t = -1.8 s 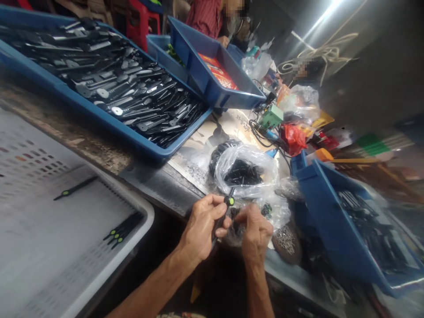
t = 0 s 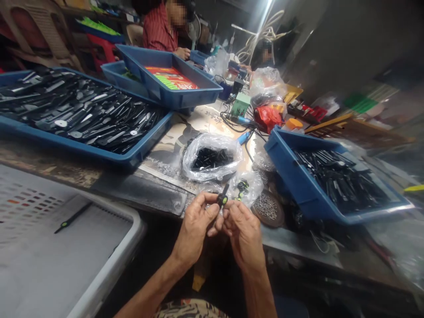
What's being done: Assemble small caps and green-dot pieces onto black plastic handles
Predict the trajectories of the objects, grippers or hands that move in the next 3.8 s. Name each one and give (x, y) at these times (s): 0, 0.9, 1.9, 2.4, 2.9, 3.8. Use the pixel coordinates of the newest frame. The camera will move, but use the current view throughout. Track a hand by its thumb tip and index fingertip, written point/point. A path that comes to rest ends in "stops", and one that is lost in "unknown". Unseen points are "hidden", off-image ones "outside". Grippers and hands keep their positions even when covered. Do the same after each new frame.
black plastic compass with green dot: (221, 202) (217, 208) (221, 224) (220, 220) (220, 219) (183, 220)
left hand: (220, 204)/(222, 202) (219, 221)/(221, 219) (223, 242)/(231, 227) (217, 234)/(220, 236) (214, 236)/(224, 230) (181, 238)/(187, 235)
right hand: (232, 205)/(226, 211) (218, 233)/(223, 213) (229, 251)/(229, 234) (219, 242)/(223, 235) (222, 226)/(223, 217) (181, 225)/(188, 213)

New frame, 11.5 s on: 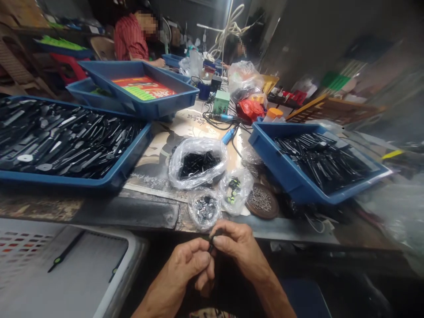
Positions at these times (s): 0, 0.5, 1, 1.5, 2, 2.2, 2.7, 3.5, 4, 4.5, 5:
black plastic handle: (207, 247) (197, 242) (180, 238) (173, 238) (172, 229) (177, 224) (187, 226) (199, 236) (207, 237) (206, 238) (198, 238)
black plastic handle: (212, 245) (212, 240) (197, 233) (192, 235) (190, 223) (194, 219) (205, 223) (209, 232) (210, 236) (209, 238) (202, 237)
small metal washer: hidden hidden hidden hidden (202, 202) (203, 200) (210, 214) hidden hidden hidden hidden
left hand: (212, 251)/(215, 264) (212, 244)/(213, 249) (196, 236)/(200, 236) (193, 237)/(194, 229) (192, 228)/(194, 222) (195, 223)/(196, 216) (205, 227)/(207, 221) (212, 237)/(216, 225) (207, 232)/(217, 235) (205, 235)/(212, 236) (199, 234)/(205, 238)
right hand: (214, 240)/(211, 241) (212, 229)/(207, 226) (228, 201)/(223, 200) (205, 208)/(199, 208) (208, 199)/(206, 200) (209, 201)/(202, 199) (212, 210)/(215, 215) (214, 218)/(217, 223) (210, 223)/(216, 229) (210, 225)/(212, 230) (201, 227)/(205, 229)

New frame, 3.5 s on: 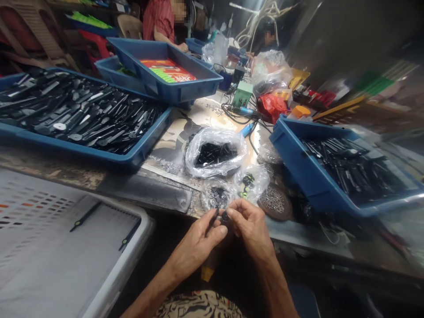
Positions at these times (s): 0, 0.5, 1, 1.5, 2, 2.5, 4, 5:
black plastic handle: (212, 223) (219, 225) (217, 226) (210, 224) (213, 238) (221, 247) (194, 235) (219, 226)
black plastic handle: (222, 221) (222, 225) (221, 226) (214, 224) (216, 238) (224, 247) (197, 236) (221, 227)
left hand: (226, 226)/(229, 216) (221, 221)/(229, 225) (217, 223)/(223, 225) (211, 221)/(217, 226) (220, 220)/(222, 228) (233, 229)/(231, 229) (203, 214)/(203, 221) (224, 216)/(222, 222)
right hand: (228, 208)/(230, 214) (224, 213)/(228, 219) (223, 214)/(224, 220) (215, 215)/(217, 217) (228, 211)/(226, 221) (230, 215)/(229, 225) (225, 162)/(221, 160) (237, 202)/(231, 205)

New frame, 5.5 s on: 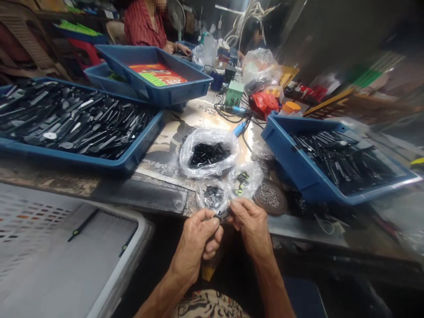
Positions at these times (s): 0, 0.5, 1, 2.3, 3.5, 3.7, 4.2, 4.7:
black plastic handle: (215, 226) (214, 229) (213, 230) (217, 235) (210, 234) (210, 234) (209, 236) hidden
small black plastic cap: (225, 214) (222, 218) (222, 221) (223, 228) (215, 228) stops
left hand: (220, 217)/(220, 223) (219, 219)/(217, 225) (220, 223)/(217, 227) (216, 233)/(221, 241) (214, 235)/(219, 232) (218, 236)/(219, 231) (221, 233)/(215, 234) (222, 238)/(215, 236)
right hand: (232, 201)/(230, 212) (225, 203)/(228, 218) (227, 206)/(231, 223) (229, 218)/(227, 223) (219, 217)/(219, 228) (218, 217)/(223, 230) (217, 218)/(222, 232) (219, 220)/(225, 234)

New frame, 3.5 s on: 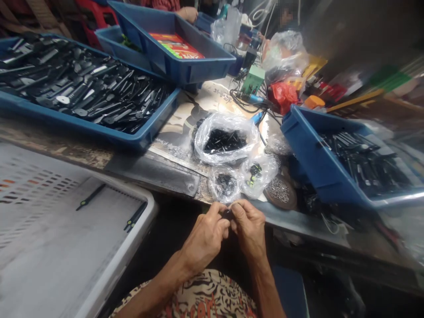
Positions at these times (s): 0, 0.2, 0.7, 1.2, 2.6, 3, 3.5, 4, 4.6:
black plastic handle: (223, 218) (223, 218) (224, 220) hidden (232, 213) (230, 213) (229, 213) (230, 215) (232, 221)
small black plastic cap: (228, 214) (228, 215) (229, 215) (229, 216) (239, 204) (236, 204) (233, 204) (236, 206) (240, 214)
tiny metal screw: hidden hidden hidden hidden (269, 196) (256, 203) (236, 208) hidden hidden
left hand: (227, 220)/(232, 218) (232, 221)/(232, 217) (237, 219)/(228, 219) (237, 224)/(229, 221) (240, 213)/(236, 212) (237, 211)/(234, 209) (230, 214)/(234, 211) (230, 217)/(234, 209) (236, 224)/(241, 224)
right hand: (234, 203)/(232, 214) (233, 203)/(235, 217) (231, 204)/(234, 218) (233, 206)/(237, 220) (277, 198)/(273, 198) (260, 205)/(257, 206) (242, 213)/(238, 209) (239, 214)/(241, 209) (237, 218)/(236, 219)

